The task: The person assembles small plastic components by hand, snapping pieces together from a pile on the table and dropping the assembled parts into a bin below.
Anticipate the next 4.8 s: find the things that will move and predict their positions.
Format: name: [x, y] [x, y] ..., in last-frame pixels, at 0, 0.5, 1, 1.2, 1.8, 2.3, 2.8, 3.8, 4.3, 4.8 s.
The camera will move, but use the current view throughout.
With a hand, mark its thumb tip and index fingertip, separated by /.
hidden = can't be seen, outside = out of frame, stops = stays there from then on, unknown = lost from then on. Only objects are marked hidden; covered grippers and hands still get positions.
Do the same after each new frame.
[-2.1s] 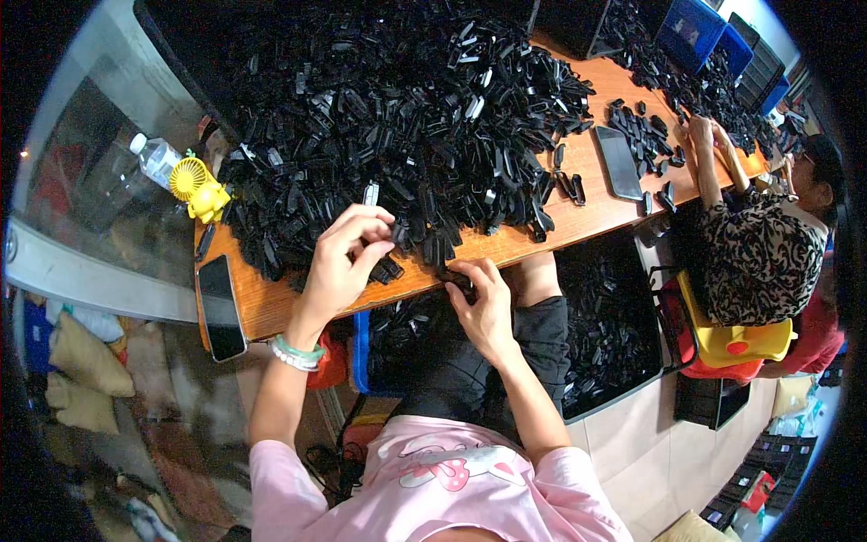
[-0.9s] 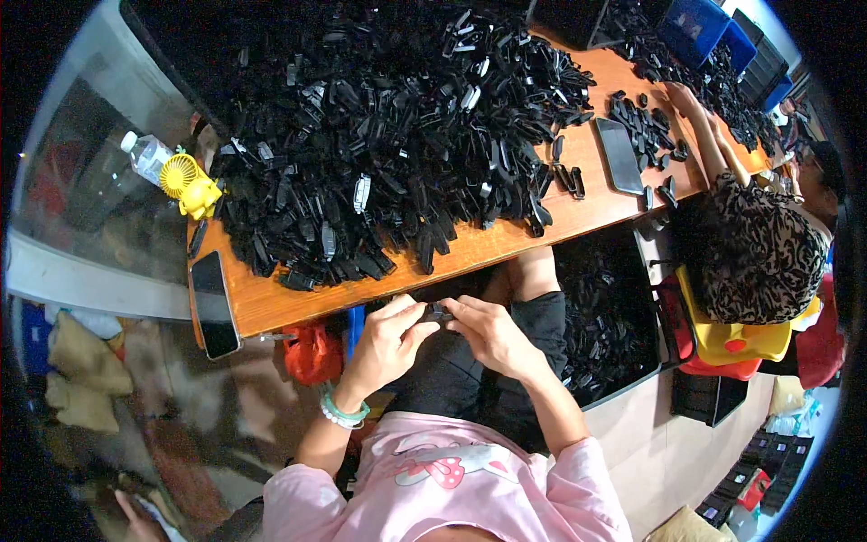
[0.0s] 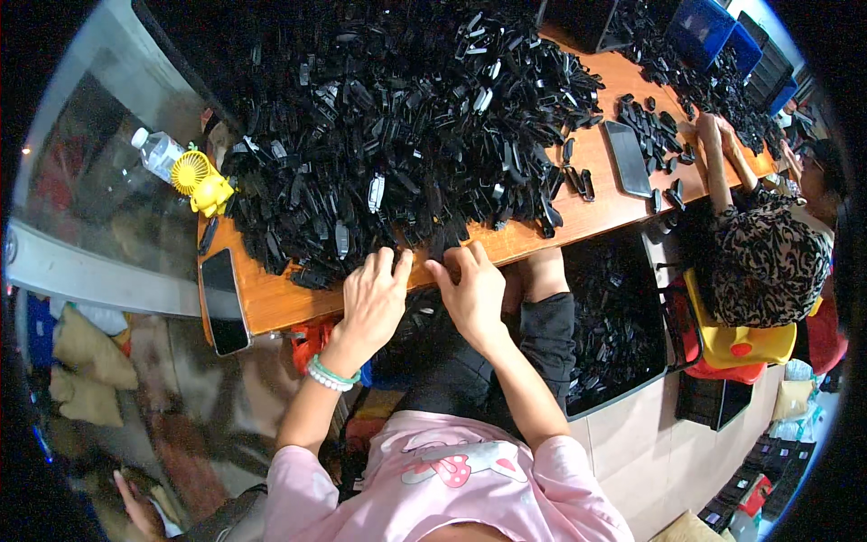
black plastic clip cover: hidden [401, 261] [431, 305] [435, 310] [433, 317] hidden hidden hidden hidden hidden
black plastic clip frame: [452, 271] [486, 266] [453, 309] [450, 310] [446, 319] hidden hidden hidden hidden hidden
black plastic clip cover: hidden hidden [384, 261] [384, 261] [384, 261] [387, 262] [401, 281] [429, 302] [434, 298] [420, 304]
left hand: [396, 270]/[406, 246] [410, 269]/[396, 249] [434, 317]/[430, 296] [435, 319]/[427, 296] [425, 321]/[432, 299] [386, 272]/[391, 251] [394, 281]/[402, 266] [432, 311]/[423, 290] [438, 307]/[435, 289] [415, 308]/[423, 288]
right hand: [435, 259]/[451, 255] [487, 272]/[489, 248] [453, 321]/[446, 287] [452, 324]/[443, 288] [435, 330]/[442, 303] [464, 249]/[463, 238] [479, 222]/[476, 210] [453, 318]/[445, 284] [448, 317]/[444, 281] [443, 301]/[439, 295]

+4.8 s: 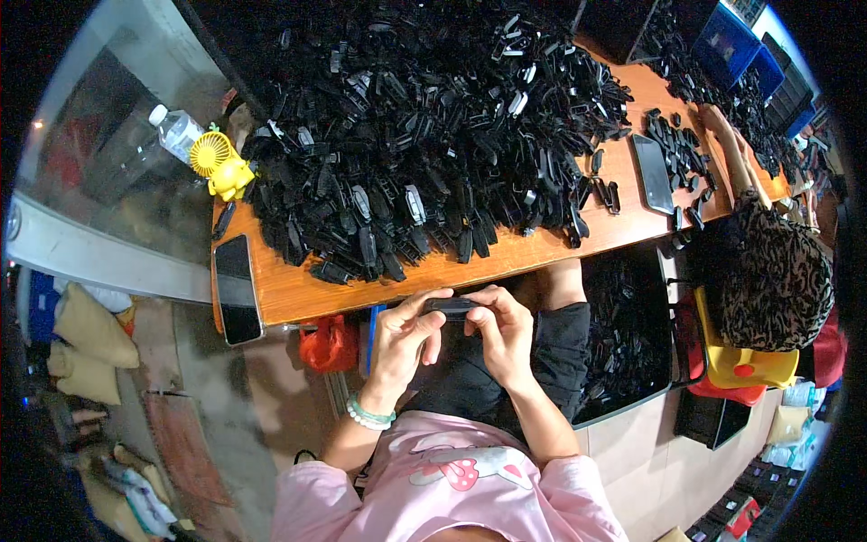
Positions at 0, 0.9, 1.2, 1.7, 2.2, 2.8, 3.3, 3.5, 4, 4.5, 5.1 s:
black plastic clip cover: hidden hidden hidden hidden hidden [355, 245] [440, 297] [441, 299] [451, 306] [453, 313] hidden
black plastic clip frame: hidden hidden hidden hidden hidden [560, 175] [471, 300] [461, 302] [466, 306] [466, 317] hidden
left hand: [440, 310]/[448, 290] [437, 288]/[452, 283] [439, 288]/[454, 282] [391, 254]/[368, 239] [372, 234]/[345, 230] [368, 239]/[350, 237] [446, 308]/[441, 275] [441, 310]/[437, 280] [450, 315]/[439, 290] [447, 315]/[452, 293] [328, 288]/[328, 267]
right hand: [468, 305]/[464, 298] [457, 309]/[460, 280] [467, 307]/[462, 281] [484, 281]/[481, 263] [529, 159]/[549, 160] [525, 155]/[551, 161] [465, 310]/[458, 275] [464, 318]/[457, 282] [473, 321]/[468, 284] [457, 330]/[462, 296] [498, 192]/[498, 185]

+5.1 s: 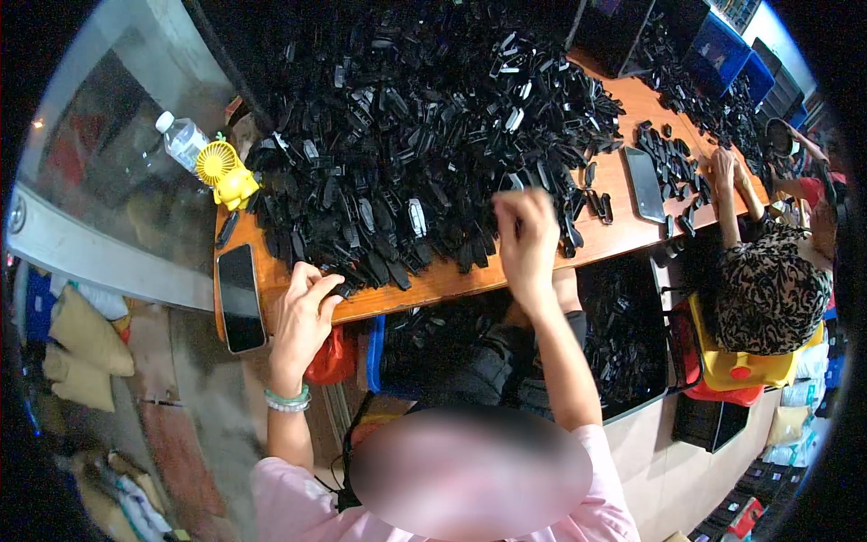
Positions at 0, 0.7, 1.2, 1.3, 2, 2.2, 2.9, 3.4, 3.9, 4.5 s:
black plastic clip cover: [341, 289] [434, 309] [446, 315] [448, 319] [439, 337] hidden hidden hidden hidden hidden
black plastic clip frame: hidden [466, 281] [460, 317] [462, 322] [448, 340] hidden hidden hidden hidden hidden
black plastic clip cover: hidden hidden hidden hidden hidden hidden [339, 300] [427, 313] [482, 312] [475, 312]
black plastic clip frame: [606, 207] [606, 207] [606, 207] [606, 207] [606, 207] [606, 207] [608, 205] [631, 199] [513, 312] [491, 312]
left hand: [335, 296]/[336, 275] [438, 321]/[438, 295] [447, 325]/[437, 302] [445, 326]/[437, 303] [419, 334]/[425, 322] [349, 303]/[352, 294] [331, 303]/[325, 298] [432, 317]/[430, 299] [485, 327]/[480, 300] [487, 315]/[480, 293]
right hand: [501, 204]/[502, 198] [475, 289]/[463, 263] [462, 332]/[455, 295] [463, 335]/[453, 298] [452, 337]/[452, 325] [461, 331]/[454, 315] [610, 209]/[615, 205] [625, 204]/[630, 203] [500, 325]/[497, 298] [485, 326]/[492, 290]

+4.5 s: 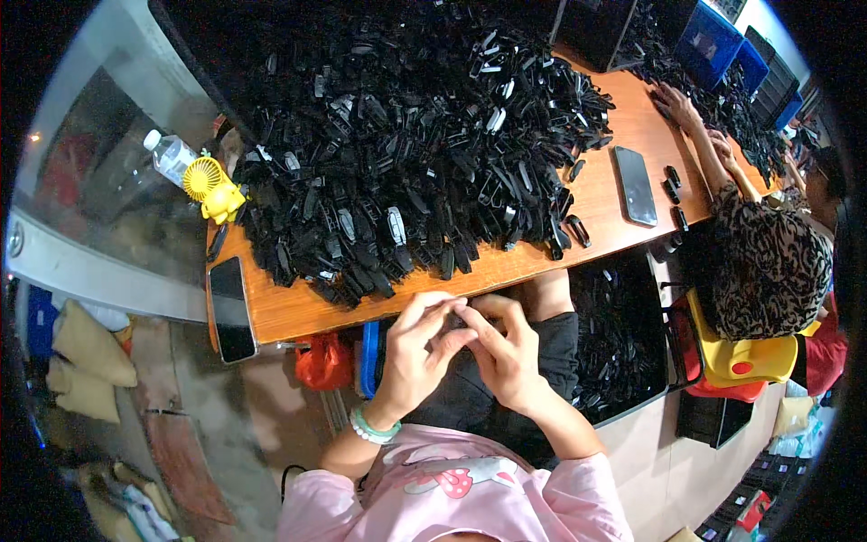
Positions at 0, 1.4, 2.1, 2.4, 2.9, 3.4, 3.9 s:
black plastic clip cover: [452, 320] [466, 308] hidden hidden hidden hidden hidden
black plastic clip cover: hidden hidden hidden [374, 220] [448, 301] [451, 314] [450, 323]
black plastic clip frame: hidden hidden hidden hidden [489, 260] [483, 313] [466, 323]
left hand: [464, 323]/[457, 300] [433, 287]/[459, 288] [406, 226]/[380, 209] [381, 214]/[369, 204] [455, 313]/[456, 295] [455, 325]/[448, 298] [455, 332]/[447, 306]
right hand: [465, 333]/[468, 297] [469, 321]/[470, 288] [484, 251]/[479, 236] [488, 189]/[491, 179] [484, 266]/[506, 206] [478, 323]/[469, 297] [475, 338]/[460, 303]

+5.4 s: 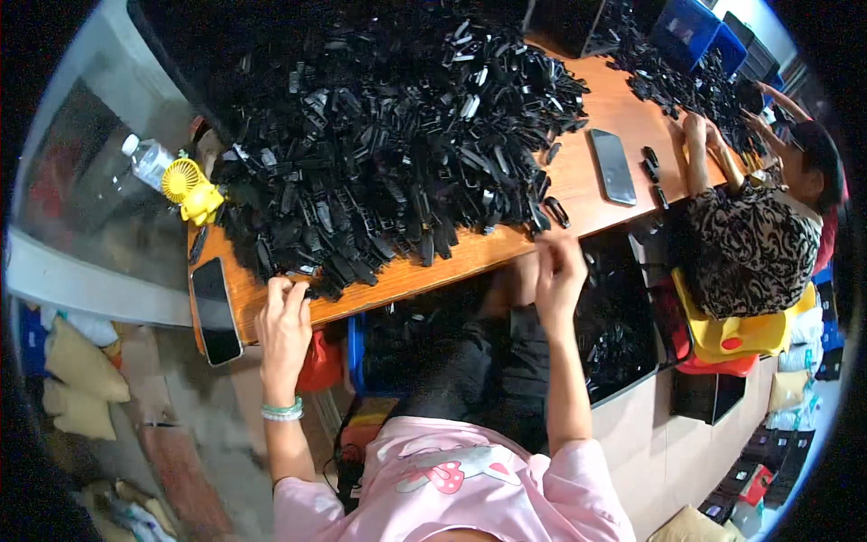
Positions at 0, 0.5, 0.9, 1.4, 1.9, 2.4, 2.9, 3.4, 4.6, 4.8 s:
black plastic clip cover: [301, 289] [316, 302] [419, 327] [443, 324] [444, 323] [429, 330] [422, 327] hidden hidden hidden
black plastic clip frame: [557, 211] [580, 205] [596, 208] [464, 319] [445, 324] [429, 331] [421, 331] hidden hidden hidden
black plastic clip cover: hidden hidden hidden hidden hidden hidden hidden [336, 286] [379, 304] [396, 325]
black plastic clip frame: hidden hidden hidden hidden hidden hidden hidden hidden [424, 297] [415, 324]
left hand: [304, 294]/[303, 279] [328, 301]/[309, 266] [422, 338]/[419, 316] [447, 333]/[441, 310] [452, 330]/[446, 303] [423, 333]/[431, 314] [408, 325]/[424, 314] [334, 295]/[332, 285] [378, 314]/[360, 284] [395, 336]/[389, 306]
right hand: [527, 252]/[527, 248] [575, 204]/[585, 189] [599, 209]/[600, 195] [466, 335]/[456, 302] [453, 341]/[448, 304] [438, 342]/[439, 312] [432, 342]/[430, 318] [433, 335]/[430, 321] [430, 300]/[421, 265] [419, 333]/[406, 294]

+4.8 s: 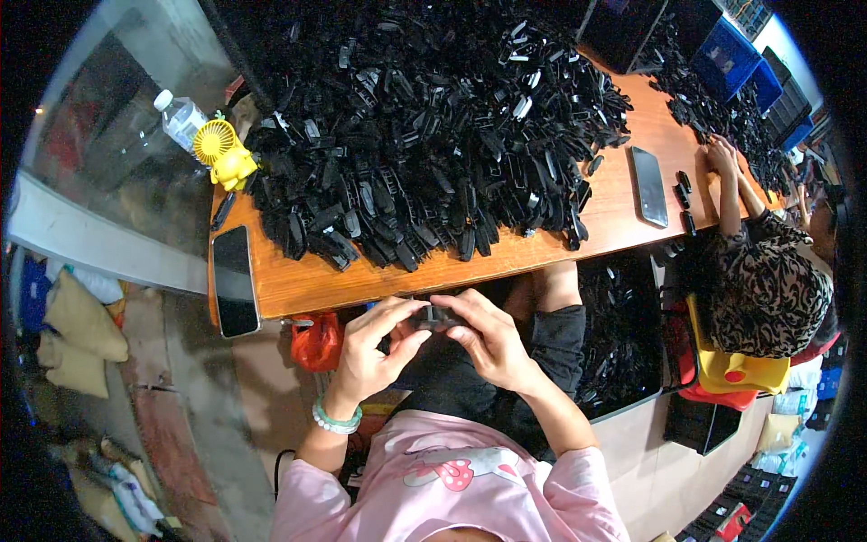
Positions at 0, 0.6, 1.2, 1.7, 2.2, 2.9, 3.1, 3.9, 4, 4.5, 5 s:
black plastic clip cover: hidden hidden hidden [378, 264] [364, 276] [390, 291] [416, 296] [460, 317] [459, 319] [454, 309] hidden
black plastic clip frame: hidden hidden hidden hidden hidden [581, 221] [609, 216] [479, 321] [474, 322] [467, 313] hidden
left hand: [421, 328]/[419, 297] [438, 315]/[434, 285] [376, 265]/[381, 245] [375, 276]/[372, 253] [370, 280]/[359, 269] [396, 295]/[384, 287] [418, 303]/[405, 280] [464, 326]/[455, 307] [465, 325]/[455, 308] [465, 317]/[461, 290] [412, 275]/[418, 255]
right hand: [447, 328]/[439, 287] [447, 324]/[453, 280] [458, 321]/[456, 304] [568, 160]/[570, 153] [579, 156]/[580, 146] [579, 226]/[584, 222] [598, 218]/[610, 211] [476, 335]/[470, 299] [477, 337]/[470, 301] [467, 330]/[472, 285] [456, 334]/[454, 320]

